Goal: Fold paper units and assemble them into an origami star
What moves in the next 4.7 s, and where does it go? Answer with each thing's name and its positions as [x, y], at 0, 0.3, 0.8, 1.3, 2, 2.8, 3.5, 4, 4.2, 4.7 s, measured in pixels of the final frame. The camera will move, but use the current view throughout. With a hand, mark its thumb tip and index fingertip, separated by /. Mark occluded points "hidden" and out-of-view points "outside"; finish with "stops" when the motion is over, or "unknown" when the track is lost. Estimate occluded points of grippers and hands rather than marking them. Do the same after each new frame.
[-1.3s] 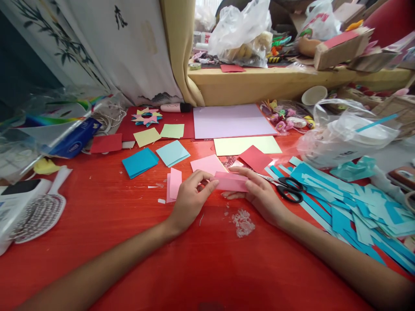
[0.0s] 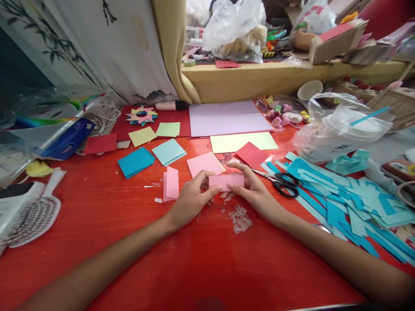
pink folded paper: [226, 182] [226, 182] [226, 183] [224, 184] [224, 192] [227, 206] [226, 216] [218, 203] [187, 163] [178, 198]
left hand: [222, 186]/[219, 183] [222, 186]/[219, 184] [221, 187]/[219, 184] [218, 186]/[218, 185] [220, 190]/[215, 197] [219, 187]/[216, 192] [222, 192]/[220, 200] [213, 180]/[212, 188] [186, 151]/[185, 157] [176, 163]/[185, 163]
right hand: [229, 183]/[226, 166] [229, 184]/[226, 168] [228, 184]/[224, 169] [229, 181]/[225, 168] [229, 182]/[227, 168] [227, 188]/[225, 172] [223, 197]/[216, 176] [221, 199]/[215, 179] [219, 206]/[218, 197] [220, 210]/[218, 212]

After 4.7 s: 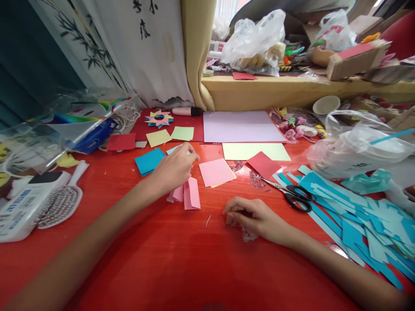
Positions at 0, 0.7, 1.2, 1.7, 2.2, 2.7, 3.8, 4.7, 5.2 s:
pink paper square: [216, 172] [216, 172] [216, 172] [219, 173] [214, 171] [232, 195] [237, 189] stops
left hand: [190, 165]/[198, 166] [212, 185]/[210, 177] [209, 185]/[209, 180] [207, 185]/[209, 179] [204, 175]/[207, 178] [241, 235]/[243, 238] [230, 188]/[227, 181] [230, 192]/[227, 186] [229, 190]/[226, 186]
right hand: [230, 216]/[228, 217] [231, 216]/[227, 218] [231, 216]/[228, 218] [231, 216]/[228, 219] [231, 216]/[227, 218] [242, 195]/[235, 191] [241, 192]/[238, 190] [240, 191]/[239, 192] [238, 195]/[237, 180]

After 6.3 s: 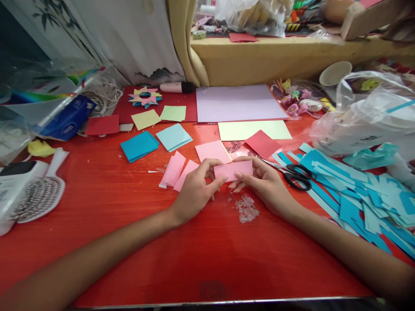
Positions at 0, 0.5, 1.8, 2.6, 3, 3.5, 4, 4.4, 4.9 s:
pink paper square: [233, 170] [233, 172] [236, 193] [235, 210] [224, 193] [142, 156] [142, 165] stops
left hand: [226, 177]/[224, 168] [227, 175]/[224, 170] [230, 179]/[224, 186] [232, 184]/[227, 191] [223, 170]/[221, 177] [154, 134]/[154, 138] [204, 167]/[204, 150] [204, 167]/[203, 165] [202, 163]/[202, 166]
right hand: [235, 173]/[234, 163] [235, 173]/[233, 163] [236, 175]/[232, 162] [231, 188]/[224, 171] [231, 191]/[222, 176] [229, 192]/[224, 199] stops

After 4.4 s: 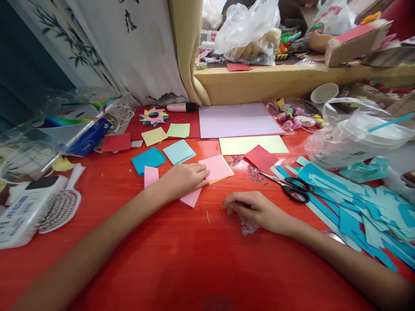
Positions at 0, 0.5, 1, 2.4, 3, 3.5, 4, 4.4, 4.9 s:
pink paper square: [217, 168] [214, 167] [242, 187] [234, 188] [234, 188] [234, 189] [233, 190] [232, 194] [230, 207]
left hand: [208, 181]/[207, 178] [206, 176]/[205, 179] [218, 192]/[228, 189] [226, 191]/[222, 178] [229, 192]/[227, 180] [228, 192]/[227, 182] [228, 193]/[228, 183] stops
right hand: [231, 205]/[225, 211] [230, 205]/[225, 211] [252, 171]/[231, 179] [238, 190]/[233, 183] [239, 188]/[235, 186] [239, 188]/[234, 186] [238, 189]/[233, 187] [236, 191]/[232, 186] [233, 195]/[230, 173]

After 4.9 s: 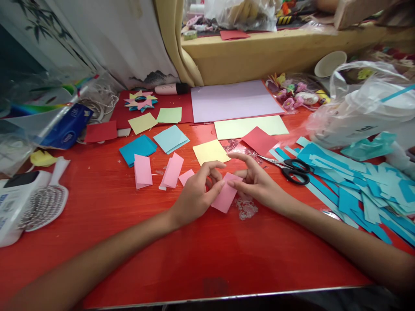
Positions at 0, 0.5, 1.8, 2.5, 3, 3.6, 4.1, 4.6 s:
pink paper square: [226, 193] [228, 200] [233, 210] [158, 180] stops
left hand: [223, 181]/[227, 169] [225, 179]/[229, 182] [227, 183]/[223, 188] [153, 143]/[158, 148] outside/[276, 309] [310, 302]/[290, 294] [277, 251]/[277, 247] [261, 274]/[254, 262]
right hand: [229, 180]/[226, 158] [229, 179]/[226, 159] [228, 191]/[219, 165] [227, 184]/[217, 174] [225, 180]/[222, 182] [229, 182]/[223, 183] [226, 180]/[222, 182] [250, 143]/[243, 146]

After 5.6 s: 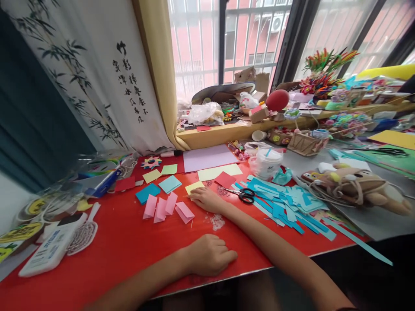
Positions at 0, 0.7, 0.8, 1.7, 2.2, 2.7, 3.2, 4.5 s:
pink folded paper: [171, 203] [171, 203] [172, 203] [179, 190] [187, 195] [183, 197] [177, 196] [176, 197]
left hand: [231, 260]/[230, 260] [172, 200]/[173, 194] [171, 201]/[174, 194] [174, 187]/[172, 183] [182, 193]/[179, 179] [174, 190]/[178, 188] [168, 194]/[172, 190] [165, 194]/[168, 193]
right hand: [193, 200]/[187, 199] [180, 222]/[179, 213] [176, 234]/[174, 219] [185, 205]/[184, 197] [189, 201]/[187, 195] [189, 203]/[190, 190] [190, 201]/[192, 190] [191, 203]/[190, 196]

